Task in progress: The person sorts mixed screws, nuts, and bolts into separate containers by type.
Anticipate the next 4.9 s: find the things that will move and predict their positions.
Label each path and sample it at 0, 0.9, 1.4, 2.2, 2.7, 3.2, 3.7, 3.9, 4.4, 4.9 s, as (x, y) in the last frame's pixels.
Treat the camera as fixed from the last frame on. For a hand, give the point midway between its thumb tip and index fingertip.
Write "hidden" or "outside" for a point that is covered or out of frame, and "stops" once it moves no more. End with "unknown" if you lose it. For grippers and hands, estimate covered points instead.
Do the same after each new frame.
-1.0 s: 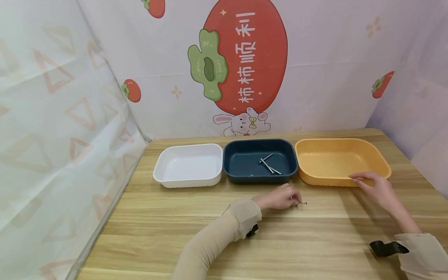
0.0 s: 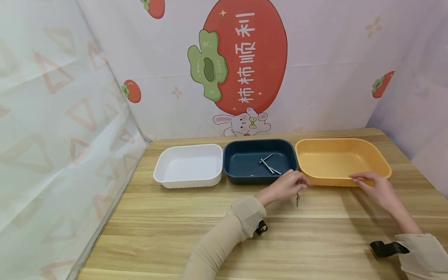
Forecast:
small brass screw: (309, 185) (315, 171) (320, 170) (319, 156) stops
left hand: (310, 187) (313, 173) (318, 172) (315, 175) (312, 188) (306, 198) (299, 201) (299, 201) (299, 203) (298, 206)

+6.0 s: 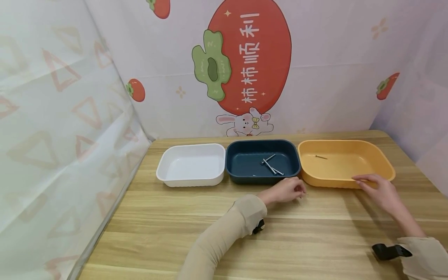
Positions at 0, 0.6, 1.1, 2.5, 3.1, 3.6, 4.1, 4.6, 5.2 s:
pair of small brass screws: (304, 195) (314, 188) (318, 179) (310, 160) stops
left hand: (306, 196) (315, 189) (318, 180) (317, 177) (312, 187) (306, 194) (305, 195) (303, 195) (301, 198)

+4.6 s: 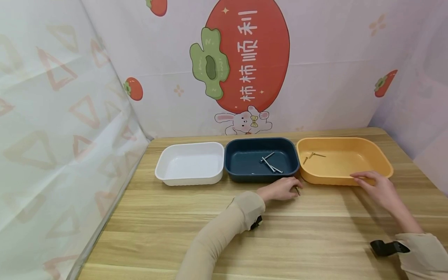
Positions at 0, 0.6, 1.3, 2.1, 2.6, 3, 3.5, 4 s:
small brass screw: (298, 191) (297, 195) (295, 198) (299, 197) (306, 194) (311, 187) (315, 178) hidden
left hand: (302, 193) (300, 196) (297, 201) (301, 198) (308, 194) (313, 189) (316, 180) unknown

